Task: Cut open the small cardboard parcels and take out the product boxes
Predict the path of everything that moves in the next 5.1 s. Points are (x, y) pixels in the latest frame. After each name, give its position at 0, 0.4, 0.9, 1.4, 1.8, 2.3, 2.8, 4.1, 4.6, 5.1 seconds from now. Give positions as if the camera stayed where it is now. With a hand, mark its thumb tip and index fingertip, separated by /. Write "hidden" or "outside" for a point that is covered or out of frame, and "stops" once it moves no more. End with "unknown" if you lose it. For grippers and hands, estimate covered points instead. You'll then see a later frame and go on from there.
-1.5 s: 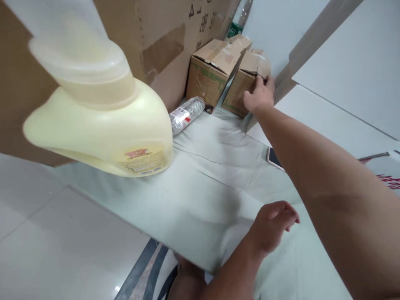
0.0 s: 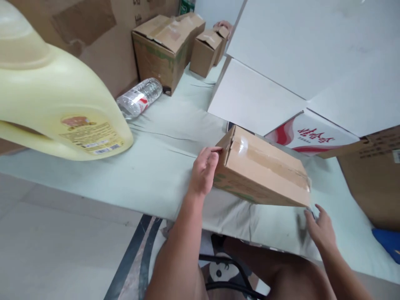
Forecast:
brown cardboard parcel with green print: (259, 169) (286, 175) (338, 209) (349, 206) (350, 209) (349, 208) (350, 208) (340, 212) (303, 200) (318, 204)
white utility knife: hidden (310, 209) outside outside outside outside outside outside hidden hidden
left hand: (216, 151)/(223, 154) (257, 163)/(246, 141) (314, 211)/(296, 184) (319, 209)/(304, 188) (318, 210)/(304, 190) (315, 211)/(305, 189) (317, 210)/(306, 190) (291, 197)/(287, 178) (293, 188)/(272, 182) (310, 196)/(293, 195)
right hand: (305, 209)/(312, 206) (311, 206)/(312, 199) outside unknown

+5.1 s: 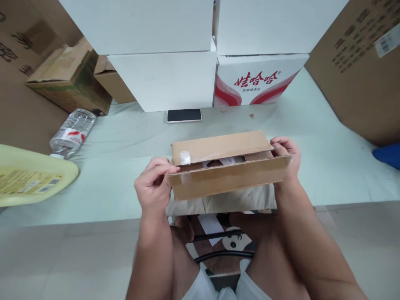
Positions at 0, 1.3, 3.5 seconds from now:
white Super Meal chocolate box: (224, 162) (224, 162) (309, 118)
left hand: (176, 168)/(178, 171) (172, 170)/(184, 168) (256, 171)/(212, 117)
right hand: (268, 142)/(269, 145) (275, 160)/(261, 170) unknown

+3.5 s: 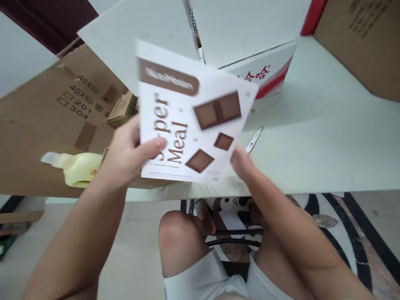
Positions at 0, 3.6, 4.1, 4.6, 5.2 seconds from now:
white Super Meal chocolate box: (191, 117) (303, 94) (295, 78) (289, 77) (285, 70)
left hand: (168, 142)/(168, 123) (230, 165)/(227, 172) (227, 167)/(222, 172) stops

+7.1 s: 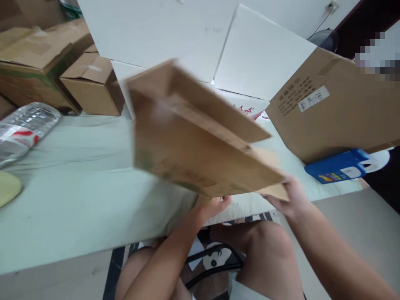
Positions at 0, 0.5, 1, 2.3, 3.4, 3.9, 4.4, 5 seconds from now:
brown cardboard parcel with green print: (203, 140) (307, 146) (281, 121) (210, 141) hidden hidden hidden hidden
small plain cardboard parcel with tape strip: (93, 85) (93, 85) (93, 85) (97, 92) (181, 166) (220, 197) (204, 188) (210, 181)
left hand: (227, 196)/(226, 199) (229, 196)/(223, 205) (230, 194)/(223, 202) (195, 193)/(185, 202) (74, 184)/(72, 179) (163, 165)/(169, 163) (193, 209)/(178, 193) (193, 190)/(182, 180)
right hand: (261, 168)/(248, 169) (327, 170)/(331, 165) (300, 133)/(287, 134) (86, 111)/(85, 98) (198, 180)/(188, 163) (236, 187)/(235, 170) (238, 178)/(226, 175) (232, 182)/(230, 177)

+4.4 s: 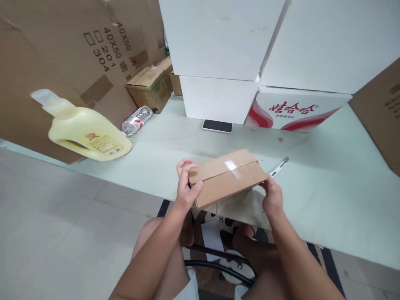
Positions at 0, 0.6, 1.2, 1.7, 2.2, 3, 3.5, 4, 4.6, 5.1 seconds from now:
white utility knife: (278, 168) hidden hidden (322, 147) (295, 176) (300, 179) (308, 181) (301, 182) (292, 183) (297, 181)
small plain cardboard parcel with tape strip: (227, 179) (234, 165) (237, 163) (237, 169) stops
left hand: (204, 183)/(198, 169) (208, 170)/(205, 162) (211, 166)/(207, 161) (212, 169)/(207, 161) (213, 173)/(208, 166) (213, 172)/(208, 165) (213, 171)/(209, 158) stops
right hand: (265, 179)/(255, 174) (262, 185)/(263, 180) (271, 186)/(272, 183) (300, 172)/(318, 152) (303, 169)/(288, 176) (297, 171)/(294, 181) (309, 171)/(301, 181) unknown

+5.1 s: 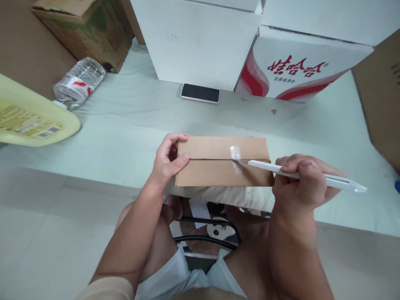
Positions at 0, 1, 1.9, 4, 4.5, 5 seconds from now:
white utility knife: (300, 174) (275, 149) stops
small plain cardboard parcel with tape strip: (224, 161) (228, 164) (243, 165) (296, 197) (323, 197) (236, 220)
pink product box: hidden hidden (208, 164) (226, 150) (237, 142) hidden
left hand: (190, 159)/(185, 142) (179, 150)/(171, 150) (139, 150)/(170, 162) (223, 161)/(209, 155) unknown
right hand: (298, 162)/(285, 176) (257, 157)/(261, 152) (289, 182)/(264, 173) (219, 192)/(249, 155) (225, 179)/(260, 145) (234, 161)/(217, 142)

